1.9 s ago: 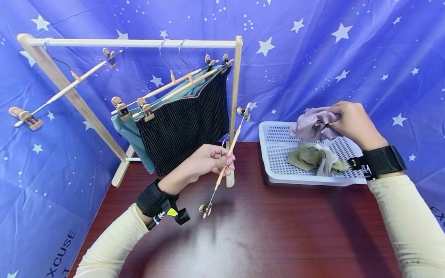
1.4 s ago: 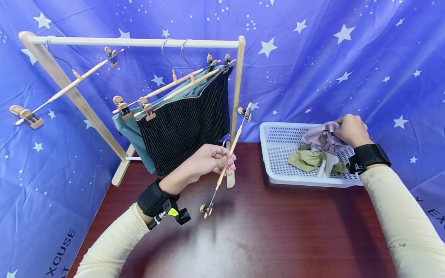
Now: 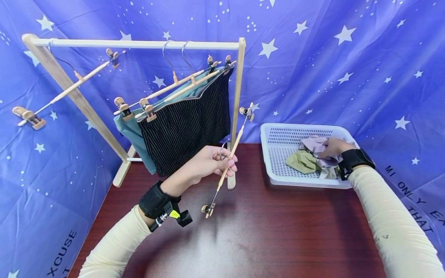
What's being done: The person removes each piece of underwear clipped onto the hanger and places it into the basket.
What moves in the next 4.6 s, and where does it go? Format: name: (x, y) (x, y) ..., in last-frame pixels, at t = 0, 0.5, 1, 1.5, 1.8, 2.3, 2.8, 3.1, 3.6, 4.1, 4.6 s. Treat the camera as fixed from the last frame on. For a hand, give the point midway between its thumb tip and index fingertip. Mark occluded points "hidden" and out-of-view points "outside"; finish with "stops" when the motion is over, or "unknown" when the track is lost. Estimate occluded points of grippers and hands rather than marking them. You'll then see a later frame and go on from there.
lilac underwear: (317, 147) (315, 146) (336, 153) stops
wooden clip hanger: (229, 159) (229, 156) (222, 138) (204, 114) (193, 102) (163, 86) (115, 75) (83, 77) (80, 109) (93, 122) (89, 103)
left hand: (241, 163) (240, 160) (233, 142) (215, 120) (205, 109) (180, 94) (134, 81) (102, 83) (96, 111) (103, 123) (99, 104)
right hand: (328, 154) (327, 150) (301, 123) (262, 111) (246, 111) (239, 112) stops

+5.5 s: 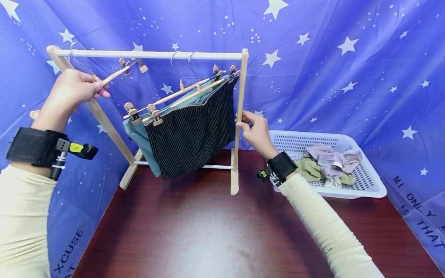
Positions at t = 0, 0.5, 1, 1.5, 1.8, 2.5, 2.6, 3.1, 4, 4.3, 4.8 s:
left hand: (107, 85) (109, 88) (113, 88) (111, 88) (112, 87) (107, 63) (120, 61) (187, 73) (205, 82) (208, 87) (209, 95)

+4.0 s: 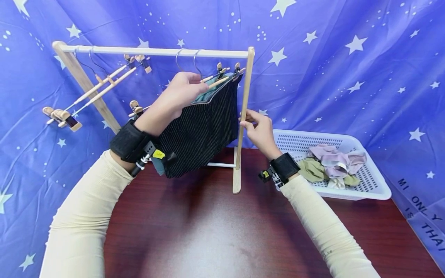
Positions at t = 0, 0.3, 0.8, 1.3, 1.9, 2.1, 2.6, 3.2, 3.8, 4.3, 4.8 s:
wooden clip hanger: (204, 88) (205, 88) (206, 89) (206, 89) (205, 85) (203, 82) (193, 86) (185, 97) (184, 112) (196, 127) (208, 132)
black pinstriped underwear: (200, 130) (200, 131) (201, 131) (203, 130) (201, 128) (200, 127) (190, 131) (187, 142) (187, 154) (199, 166) (211, 165)
left hand: (210, 80) (213, 85) (214, 93) (213, 93) (210, 90) (209, 87) (200, 87) (191, 101) (195, 116) (206, 129) (217, 134)

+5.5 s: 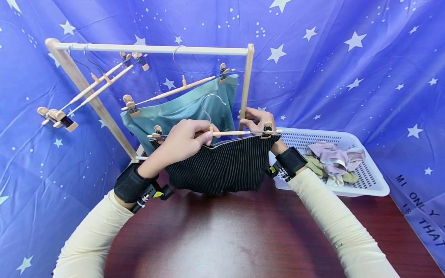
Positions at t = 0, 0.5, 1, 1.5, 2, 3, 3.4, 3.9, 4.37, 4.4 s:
wooden clip hanger: (212, 134) (210, 135) (210, 139) (214, 145) (213, 146) (218, 148) stops
black pinstriped underwear: (217, 165) (216, 166) (214, 168) (217, 173) (217, 174) (222, 175) (225, 176) stops
left hand: (218, 137) (216, 137) (216, 141) (219, 147) (218, 150) (223, 152) stops
right hand: (245, 116) (246, 115) (254, 109) (266, 122) (267, 139) (267, 144) stops

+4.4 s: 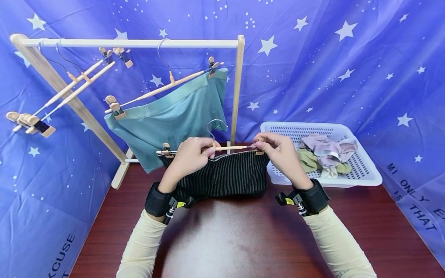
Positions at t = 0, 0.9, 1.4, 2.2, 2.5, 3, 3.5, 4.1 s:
wooden clip hanger: (214, 148) (216, 150) (217, 151) (220, 151) (221, 151) (223, 154) (226, 164) (226, 163)
black pinstriped underwear: (220, 175) (222, 177) (223, 178) (217, 190) (215, 192) (215, 193) (217, 199) (221, 202)
left hand: (219, 152) (220, 153) (221, 154) (225, 154) (226, 154) (229, 158) (234, 168) (238, 166)
right hand: (261, 142) (261, 144) (262, 143) (266, 142) (267, 145) (270, 145) (267, 137) (266, 112)

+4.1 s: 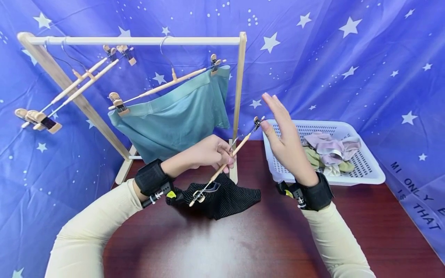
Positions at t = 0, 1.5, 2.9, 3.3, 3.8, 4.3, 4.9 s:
black pinstriped underwear: (222, 198) (205, 212) (205, 211) (204, 211) (205, 211) (205, 213) (208, 221)
left hand: (240, 163) (243, 155) (246, 155) stops
right hand: (268, 110) (217, 200) (218, 202) stops

